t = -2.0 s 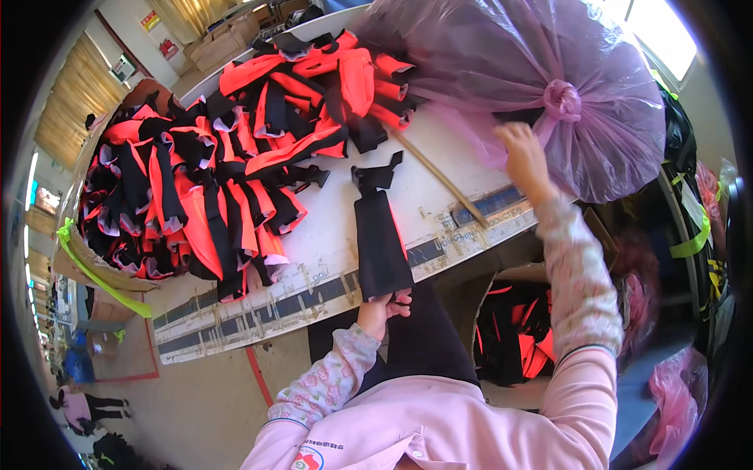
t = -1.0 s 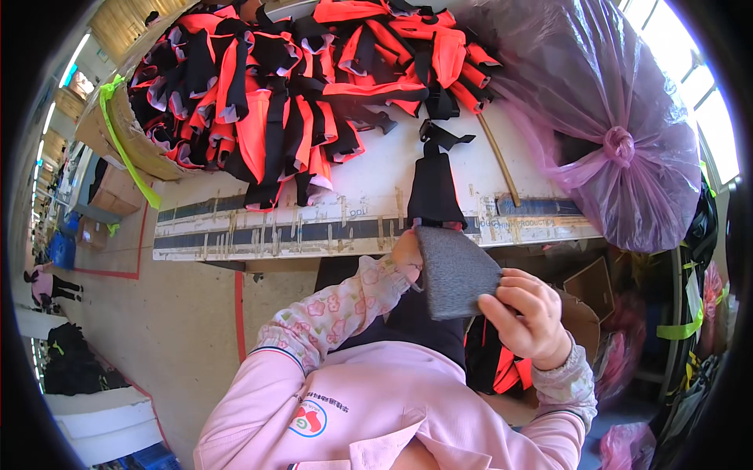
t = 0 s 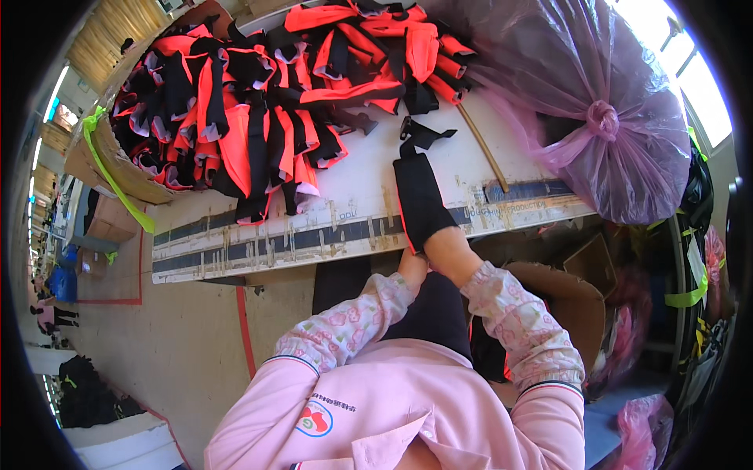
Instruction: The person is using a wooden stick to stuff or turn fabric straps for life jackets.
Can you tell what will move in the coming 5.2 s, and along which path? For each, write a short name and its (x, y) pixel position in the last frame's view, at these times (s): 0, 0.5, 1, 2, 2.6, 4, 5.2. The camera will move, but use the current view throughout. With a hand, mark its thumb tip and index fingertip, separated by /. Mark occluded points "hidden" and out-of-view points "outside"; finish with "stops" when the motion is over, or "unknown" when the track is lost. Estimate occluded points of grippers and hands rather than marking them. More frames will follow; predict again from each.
black and orange fabric sleeve with strap: (421, 200) (416, 208) (415, 203) (399, 205) (404, 199) (441, 213) hidden
left hand: (433, 246)/(441, 242) (423, 258)/(425, 250) (423, 255)/(425, 251) (414, 252)/(417, 249) (397, 243)/(408, 253) (417, 248)/(436, 258) (300, 108)/(304, 97)
right hand: (433, 259)/(433, 252) (416, 257)/(414, 255) (417, 275)/(419, 281) (418, 256)/(405, 229) (411, 266)/(403, 238) (458, 259)/(457, 241) (578, 315)/(582, 296)

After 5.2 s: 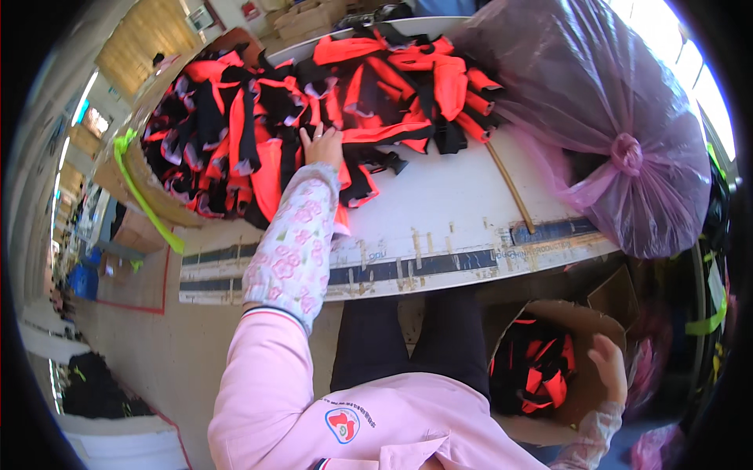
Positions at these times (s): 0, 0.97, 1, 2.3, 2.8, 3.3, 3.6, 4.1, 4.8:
wooden stick: (509, 184) (509, 184) (509, 184) (509, 184) (509, 184) (509, 184) (514, 185) (524, 218) (480, 346)
black and orange fabric sleeve with strap: (384, 134) (427, 264) (426, 265) (418, 258) (409, 273) (430, 264) (432, 257) (433, 254) (439, 260)
left hand: (338, 143)/(343, 132) (424, 312)/(429, 306) (422, 310)/(428, 304) (418, 287)/(435, 290) (425, 291)/(435, 290) (430, 294)/(444, 294) (438, 292)/(453, 296) (442, 289)/(456, 290) (445, 292)/(459, 294)
right hand: (595, 357)/(601, 338) (457, 301)/(446, 277) (454, 302)/(444, 278) (438, 301)/(441, 280) (399, 256)/(412, 213) (432, 246)/(442, 212) (527, 215)/(530, 209) (548, 269)/(547, 267) (500, 375)/(495, 389)

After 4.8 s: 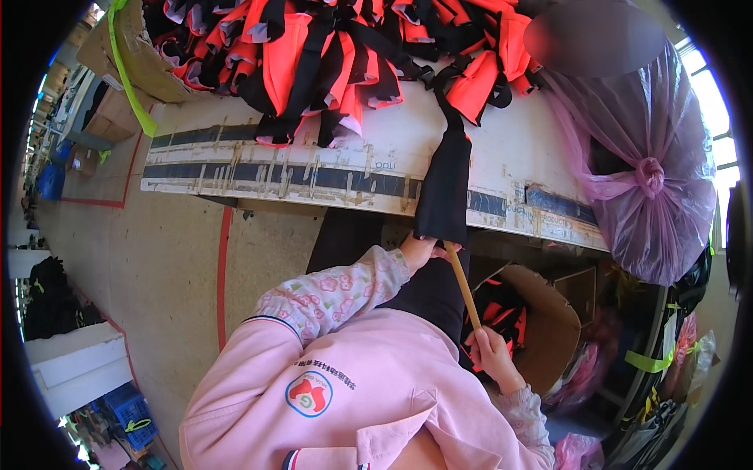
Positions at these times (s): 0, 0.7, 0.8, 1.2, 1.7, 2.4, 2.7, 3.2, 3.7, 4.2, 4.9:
wooden stick: (466, 294) (458, 265) (461, 265) (454, 242) (527, 187) (538, 159) stops
black and orange fabric sleeve with strap: (445, 190) (438, 185) (447, 186) (449, 187) (427, 149) (429, 171) (431, 168) (446, 152) (459, 176) (441, 186) (437, 180)
gray foam pad: hidden hidden hidden hidden hidden hidden (611, 157) (520, 254) hidden hidden hidden
left hand: (442, 227)/(455, 233) (443, 227)/(455, 235) (449, 227)/(459, 235) (451, 228)/(460, 233) (424, 191)/(438, 201) (430, 215)/(437, 225) (430, 210)/(439, 222) (451, 194)/(461, 200) (456, 222)/(462, 214) (436, 237)/(438, 225) (417, 228)/(424, 220)
right hand: (480, 330)/(471, 343) (463, 303)/(453, 318) (463, 307)/(452, 322) (456, 256)/(446, 270) (538, 249)/(542, 251) (598, 160)/(597, 159) (624, 164)/(626, 158) (528, 300)/(533, 303) (452, 238)/(451, 224) (427, 240)/(424, 237) (418, 247)/(417, 242)

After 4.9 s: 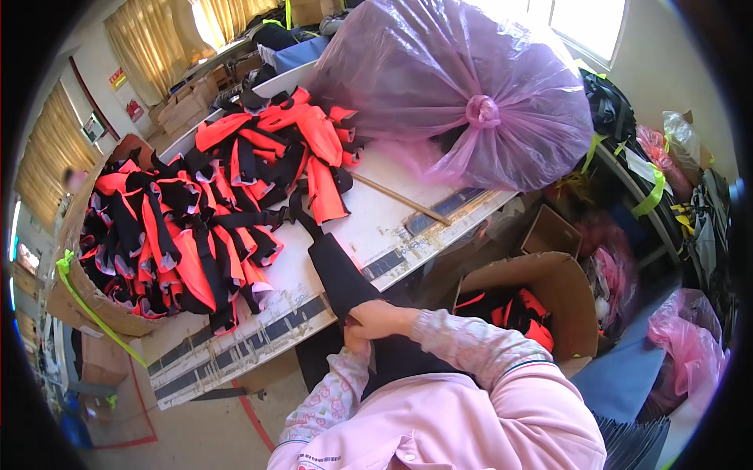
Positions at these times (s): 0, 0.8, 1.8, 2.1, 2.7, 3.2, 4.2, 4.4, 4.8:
black and orange fabric sleeve with strap: (342, 276) (334, 273) (324, 279) (355, 275) (399, 282) (555, 320) hidden hidden hidden
black and orange fabric sleeve with strap: (325, 190) (325, 190) (325, 190) (325, 190) (325, 190) (325, 190) (348, 280) stops
left hand: (362, 317)/(363, 308) (349, 311)/(360, 306) (362, 315)/(370, 320) (375, 311)/(392, 320) (368, 276)/(375, 269) (327, 222)/(308, 213) (365, 321)/(374, 313) (362, 318)/(376, 309) (355, 307)/(368, 302)
right hand: (361, 329)/(361, 327) (368, 322)/(353, 295) (329, 304)/(319, 274) (391, 298)/(381, 286) (448, 297)/(441, 280) (583, 288)/(581, 278) (356, 288)/(345, 272) (356, 287)/(345, 272) (370, 306)/(351, 285)

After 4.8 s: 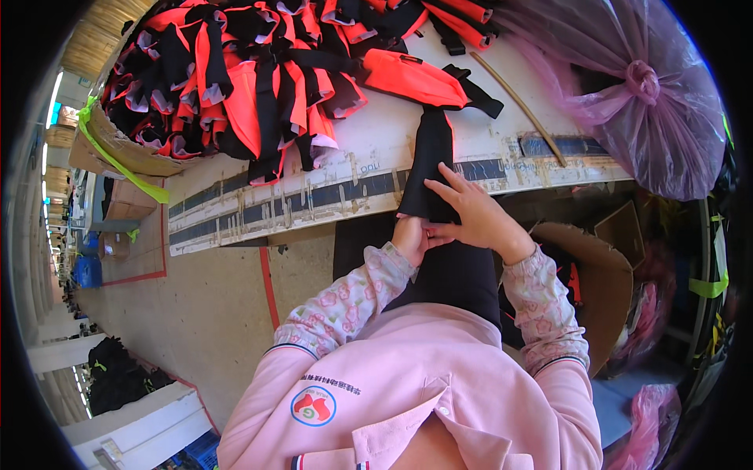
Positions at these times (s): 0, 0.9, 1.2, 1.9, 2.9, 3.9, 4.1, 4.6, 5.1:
black and orange fabric sleeve with strap: (431, 164) (427, 163) (426, 164) (420, 165) (420, 158) (438, 113) (430, 129) (427, 159) (432, 161)
left hand: (427, 205)/(443, 205) (433, 208)/(439, 204) (434, 208)/(436, 198) (430, 209)/(434, 202) (429, 201)/(432, 191) (441, 132)/(459, 145) (441, 161)/(454, 166) (438, 206)/(443, 199) (441, 204)/(451, 202)
right hand: (447, 214)/(436, 181) (456, 209)/(440, 178) (454, 211)/(440, 179) (446, 210)/(432, 177) (449, 197)/(431, 164) (453, 88)/(444, 83) (455, 130)/(441, 116) (453, 196)/(438, 174) (515, 143)/(518, 126)

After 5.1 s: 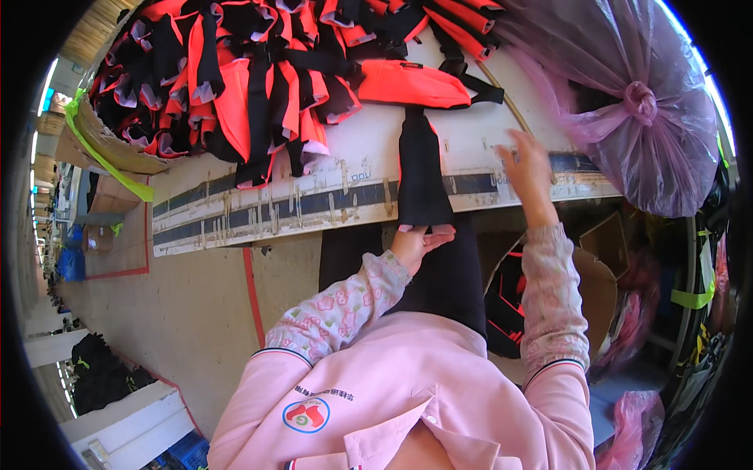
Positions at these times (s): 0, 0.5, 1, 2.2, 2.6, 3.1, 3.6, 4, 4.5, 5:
wooden stick: (512, 106) (538, 151) (474, 285) (432, 238) (455, 269) (447, 235) (522, 140) (524, 124) stops
black and orange fabric sleeve with strap: (421, 173) (416, 177) (423, 173) (406, 181) (416, 179) (428, 175) stops
left hand: (429, 216)/(439, 215) (423, 218)/(438, 223) (430, 215)/(446, 222) (427, 228)/(440, 232) (436, 221)/(449, 226) (436, 220)/(447, 222) (427, 210)/(437, 221) stops
right hand: (507, 159)/(510, 142) (543, 189)/(539, 186) (504, 326)/(496, 334) (437, 242)/(434, 260) (467, 308)/(456, 319) (451, 247)/(442, 259) (549, 198)/(553, 194) (588, 130)/(588, 133) (610, 134)/(609, 125) (612, 139)/(612, 128)

